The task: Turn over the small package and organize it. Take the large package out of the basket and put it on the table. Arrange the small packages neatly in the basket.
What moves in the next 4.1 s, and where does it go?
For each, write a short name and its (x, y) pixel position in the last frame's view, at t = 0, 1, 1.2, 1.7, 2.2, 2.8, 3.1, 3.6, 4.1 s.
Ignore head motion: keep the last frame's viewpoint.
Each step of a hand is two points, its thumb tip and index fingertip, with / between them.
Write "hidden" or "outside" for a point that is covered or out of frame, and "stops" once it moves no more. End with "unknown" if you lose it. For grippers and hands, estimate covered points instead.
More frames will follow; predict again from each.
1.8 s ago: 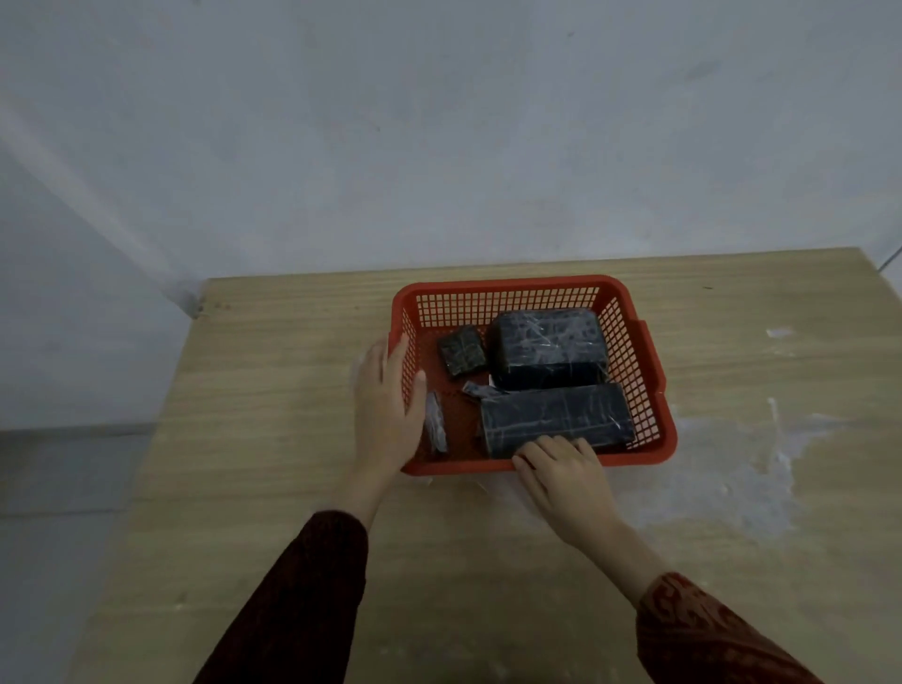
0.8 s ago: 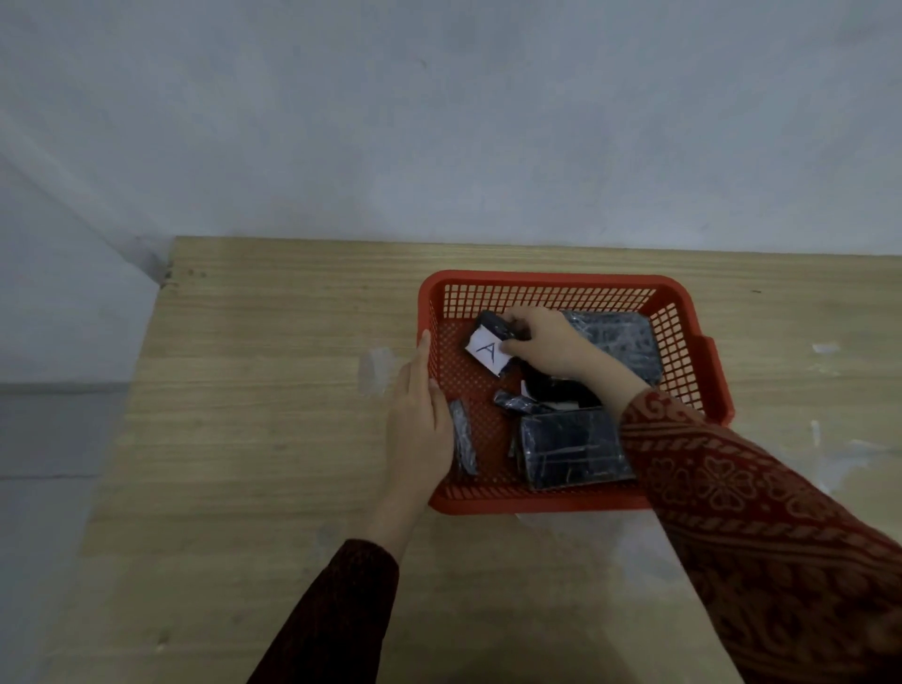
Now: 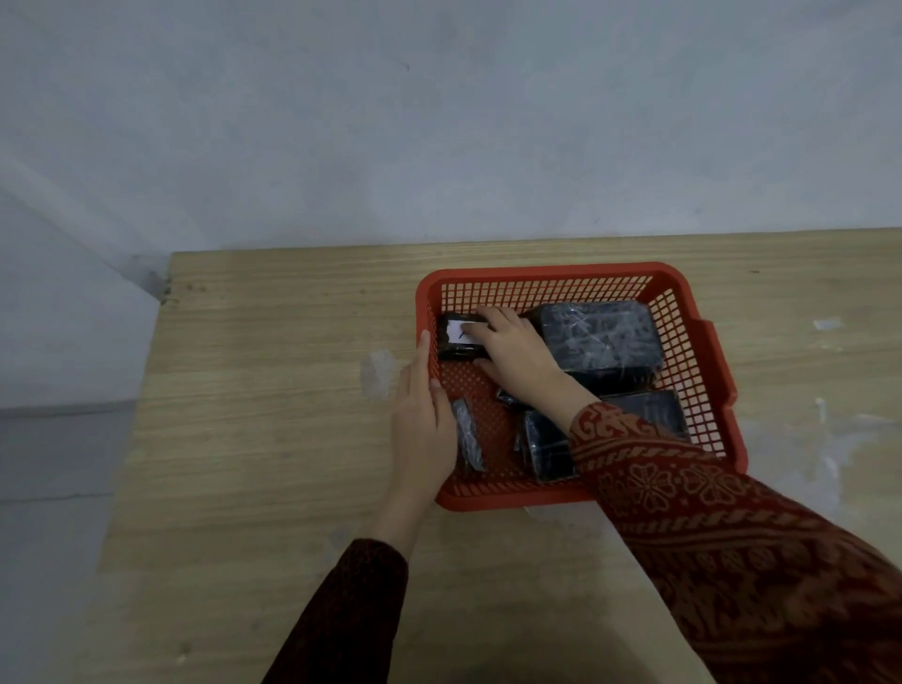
small black package with wide label: hidden hidden (569, 461) (569, 461) (537, 446) (539, 434) (495, 363) (470, 375) (475, 380)
large flat black package: (606, 432) (675, 459) (687, 584) (721, 639) (662, 607) stops
left hand: (433, 381)/(420, 334) (544, 507)/(530, 475) (547, 506)/(531, 475) (548, 504)/(534, 475) (457, 428)/(447, 392) (439, 409)/(421, 361) stops
right hand: (480, 361)/(467, 323) (648, 515)/(662, 415) (657, 632)/(643, 536) (650, 603)/(630, 554) (543, 439)/(539, 411) (535, 419)/(518, 409) (487, 363)/(489, 346) (477, 391)/(472, 358) (463, 432)/(475, 407)

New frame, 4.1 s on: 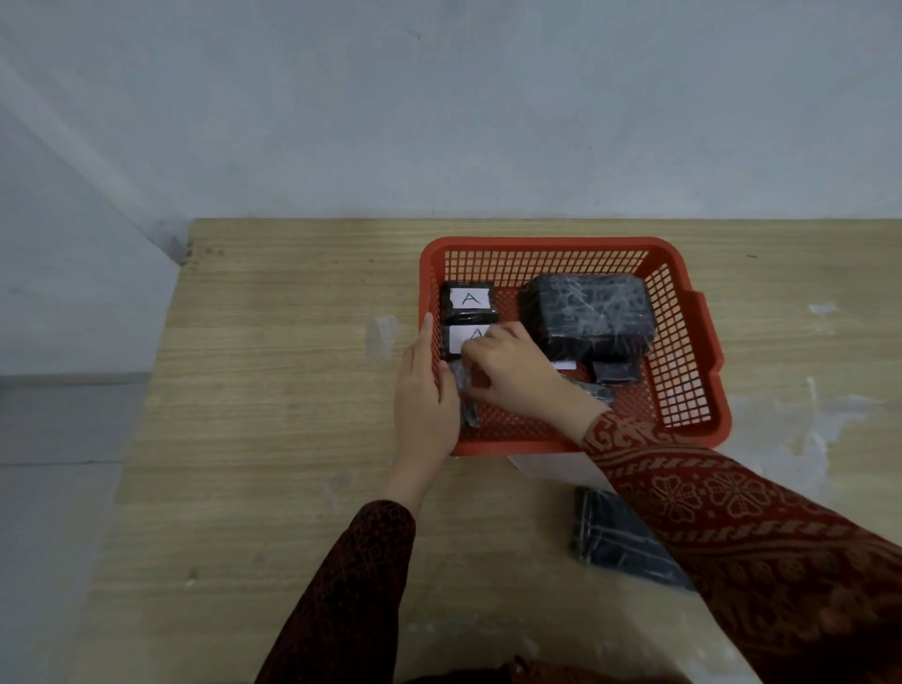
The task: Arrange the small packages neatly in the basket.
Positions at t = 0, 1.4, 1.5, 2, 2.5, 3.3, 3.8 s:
small narrow black package: (467, 392) (478, 366) stops
tiny flat black package: (616, 371) (616, 371) (616, 371) (616, 371) (609, 372) (534, 353) (476, 387)
right hand: (462, 387)/(474, 365) (480, 373)/(480, 357) (477, 373)/(481, 355) (479, 372)/(489, 353) (589, 382)/(624, 360) (535, 369)/(541, 359) (484, 387)/(498, 385)

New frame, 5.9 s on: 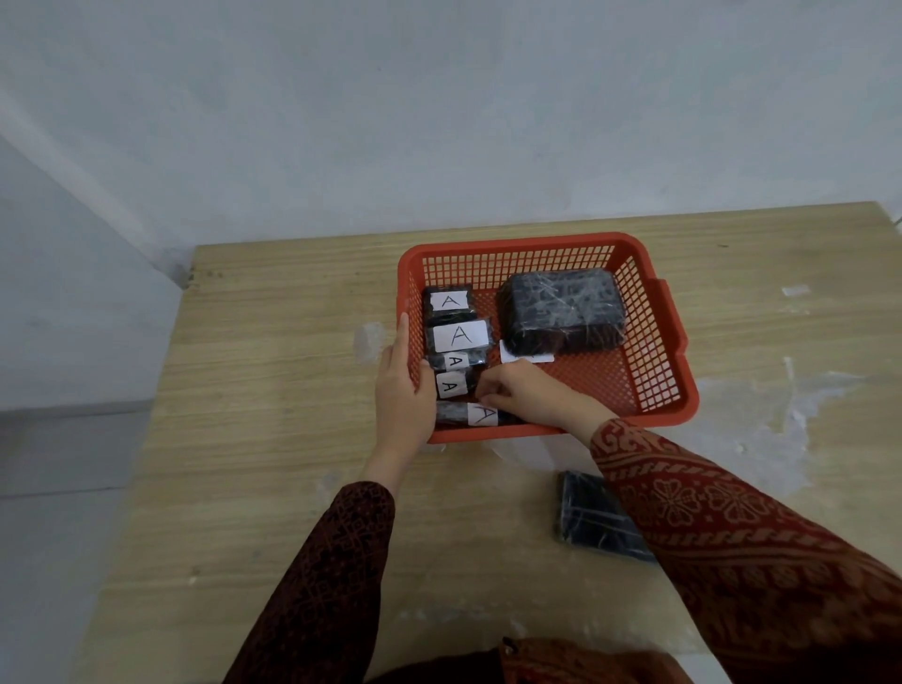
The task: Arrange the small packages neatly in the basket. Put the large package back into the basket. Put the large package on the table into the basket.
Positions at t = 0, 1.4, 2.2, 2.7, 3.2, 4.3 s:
large thick black package: (562, 310) (567, 306) (559, 290) (565, 298) stops
large flat black package: (609, 518) (609, 518) (609, 518) (602, 509) (634, 486) (535, 371)
left hand: (423, 360)/(402, 313) (552, 327)/(500, 279) (544, 333)/(514, 284) (595, 485)/(603, 459) (592, 496)/(608, 458) (497, 359)/(484, 346)
right hand: (485, 399)/(480, 397) (591, 307)/(624, 264) (571, 344)/(571, 308) (662, 539)/(667, 494) (723, 528)/(704, 495) (618, 379)/(636, 338)

